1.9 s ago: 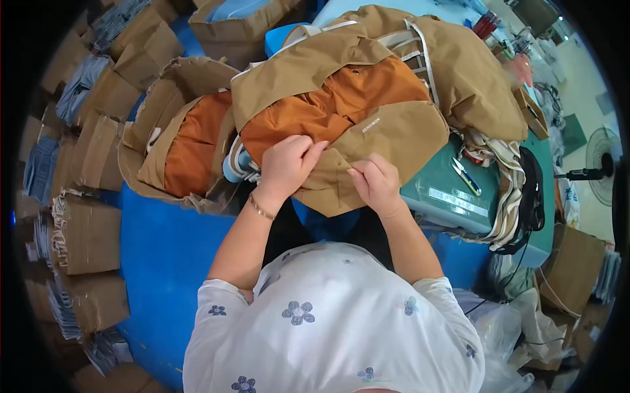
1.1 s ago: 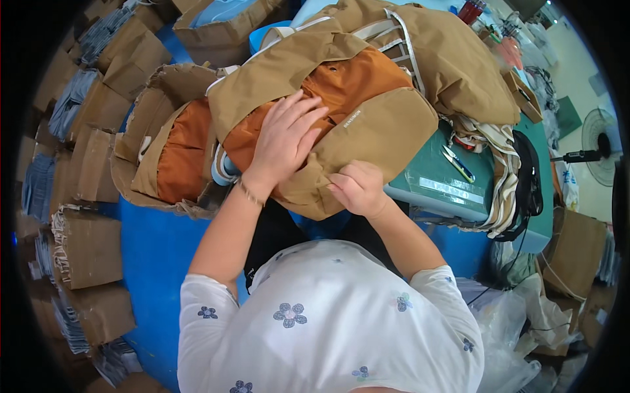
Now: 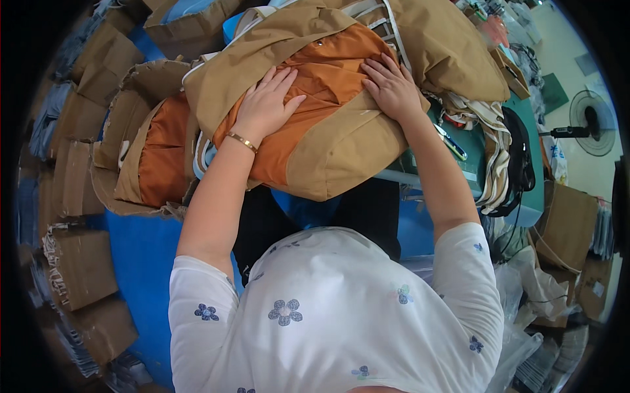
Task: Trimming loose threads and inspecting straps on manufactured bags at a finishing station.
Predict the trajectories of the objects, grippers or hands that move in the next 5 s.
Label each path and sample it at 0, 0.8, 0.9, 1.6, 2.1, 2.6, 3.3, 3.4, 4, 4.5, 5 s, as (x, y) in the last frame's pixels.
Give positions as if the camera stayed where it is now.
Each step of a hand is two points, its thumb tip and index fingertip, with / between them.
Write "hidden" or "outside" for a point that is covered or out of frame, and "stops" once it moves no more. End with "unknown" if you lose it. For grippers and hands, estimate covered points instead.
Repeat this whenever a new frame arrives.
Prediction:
tan and orange backpack: (307, 98) (310, 96) (311, 99) (309, 97) (313, 94) (306, 84) (307, 83) (307, 83) (300, 83) stops
left hand: (301, 98)/(292, 70) (310, 140)/(319, 115) (323, 130)/(327, 108) (338, 115)/(341, 92) (322, 141)/(336, 117) (288, 114)/(302, 98) (298, 138)/(308, 115) (293, 136)/(305, 113) (289, 129)/(287, 106) (303, 113)/(302, 94) (287, 162)/(281, 151)
right hand: (364, 80)/(363, 65) (355, 138)/(361, 110) (349, 158)/(368, 124) (344, 170)/(372, 134) (354, 179)/(378, 142) (358, 118)/(377, 93) (333, 128)/(343, 104) (339, 127)/(350, 101) (346, 131)/(350, 109) (321, 139)/(325, 110) (327, 142)/(336, 108)

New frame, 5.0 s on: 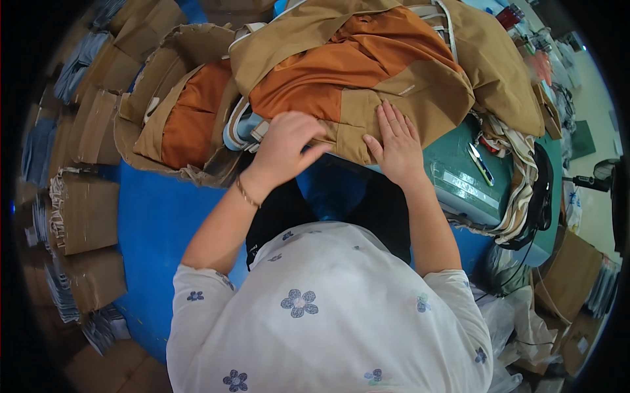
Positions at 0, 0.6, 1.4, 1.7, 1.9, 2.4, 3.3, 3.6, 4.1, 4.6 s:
tan and orange backpack: (352, 77) (351, 78) (348, 72) (354, 62) (359, 70) (365, 77) (377, 86) (381, 88) stops
left hand: (325, 147)/(321, 135) (331, 153)/(322, 145) (330, 142)/(325, 139) (355, 121)/(356, 115) (373, 152)/(372, 146) (363, 135)/(381, 125) (396, 138)/(397, 129) (394, 132)/(392, 123) (387, 130)/(395, 125) (385, 150)/(386, 136)
right hand: (366, 137)/(382, 106) (365, 138)/(384, 107) (352, 132)/(366, 128) (388, 105)/(378, 110) (402, 118)/(401, 124) (368, 166)/(397, 148) (395, 153)/(407, 142) (402, 159)/(402, 152) (400, 144)/(391, 142) (385, 161)/(381, 155)

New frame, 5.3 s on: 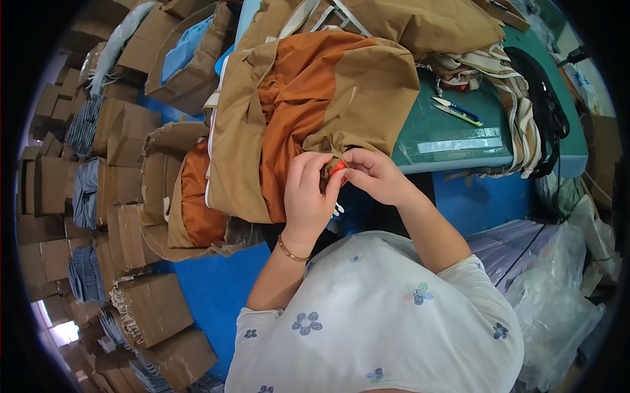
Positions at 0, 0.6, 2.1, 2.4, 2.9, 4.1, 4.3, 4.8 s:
tan and orange backpack: (303, 113) (295, 115) (302, 113) (304, 112) (303, 111) (296, 121) (296, 121) (288, 119)
blue and yellow thread snips: (458, 111) (458, 111) (355, 178) (353, 178) (352, 178) (466, 104) (456, 109) (457, 123)
left hand: (335, 169)/(330, 157) (343, 165)/(338, 159) (329, 169)/(328, 162) (324, 170)/(326, 164) (329, 171)/(328, 167) (266, 241)/(266, 240) (330, 228)/(322, 216) (302, 198)/(299, 180)
right hand: (344, 174)/(337, 170) (465, 116)/(467, 101) (360, 190)/(364, 166) (358, 190)/(358, 162) (360, 190)/(363, 161) (463, 108)/(475, 92) (453, 108)/(460, 88) (353, 185)/(335, 181)

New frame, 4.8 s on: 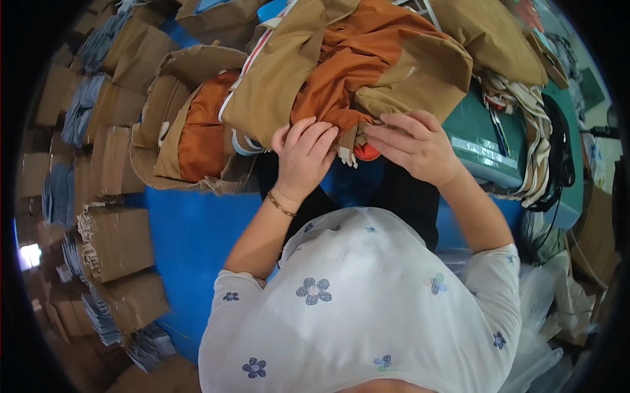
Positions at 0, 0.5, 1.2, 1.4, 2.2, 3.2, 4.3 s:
tan and orange backpack: (345, 71) (343, 71) (344, 66) (343, 68) (345, 71) (383, 52) (381, 50)
left hand: (329, 151)/(337, 131) (286, 129)/(299, 116) (314, 102)/(309, 101) (314, 104)/(312, 94) (346, 142)/(332, 123) (300, 140)/(282, 110) (286, 131)/(267, 108)
right hand: (393, 151)/(378, 141) (376, 167)/(367, 150) (356, 143)/(361, 130) (359, 133)/(357, 106) (354, 116)/(356, 107) (494, 70)/(477, 59) (499, 51)/(492, 50)

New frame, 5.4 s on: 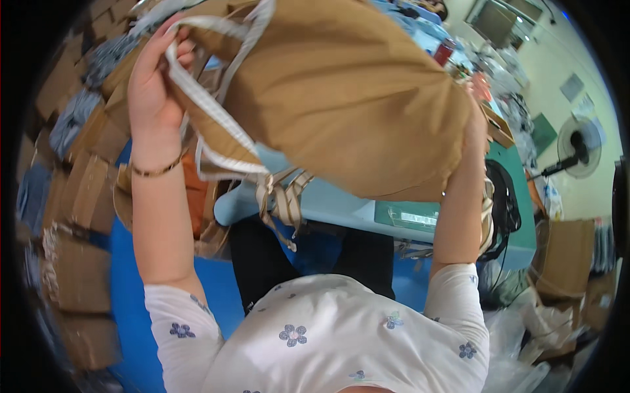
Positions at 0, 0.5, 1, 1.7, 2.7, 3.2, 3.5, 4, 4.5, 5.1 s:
tan and orange backpack: (340, 98) (358, 79) (346, 145) (327, 137) (351, 168) (329, 187) (340, 180) (339, 176) (361, 178) (351, 183)
right hand: (466, 85)/(450, 82) (481, 76)/(464, 70) (430, 105)/(422, 106) (442, 90)/(431, 86) (465, 127)/(463, 133) (406, 179)/(410, 176) (349, 206)/(351, 192) (386, 193)/(376, 178) (363, 216)/(358, 187) (369, 216)/(374, 195)

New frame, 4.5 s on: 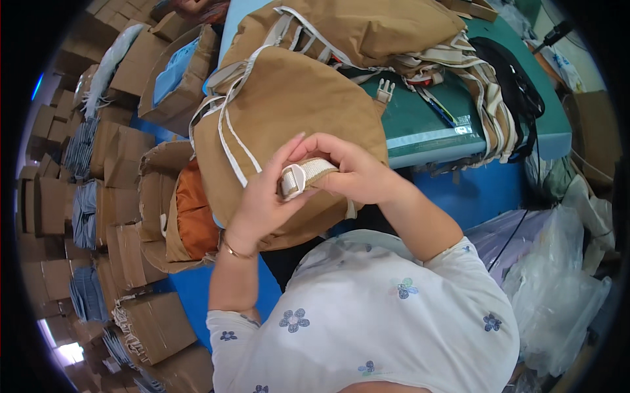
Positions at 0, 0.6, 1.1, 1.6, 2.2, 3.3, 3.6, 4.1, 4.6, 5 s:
tan and orange backpack: (290, 138) (281, 148) (292, 147) (289, 147) (289, 145) (289, 147) (291, 145) (286, 150) (251, 179) (251, 179)
left hand: (302, 182)/(296, 148) (322, 181)/(324, 118) (335, 150)/(328, 131) (336, 137)/(326, 117) (326, 123)/(327, 108) (320, 125)/(329, 110) (331, 125)/(339, 100) (296, 172)/(287, 145) outside outside
right hand: (311, 179)/(291, 150) (323, 174)/(316, 147) (362, 133)/(363, 111) (362, 113)/(358, 94) (358, 123)/(351, 110) (349, 127)/(343, 110) (350, 127)/(347, 96) (376, 126)/(379, 102) (405, 119)/(407, 100) (369, 138)/(364, 120)

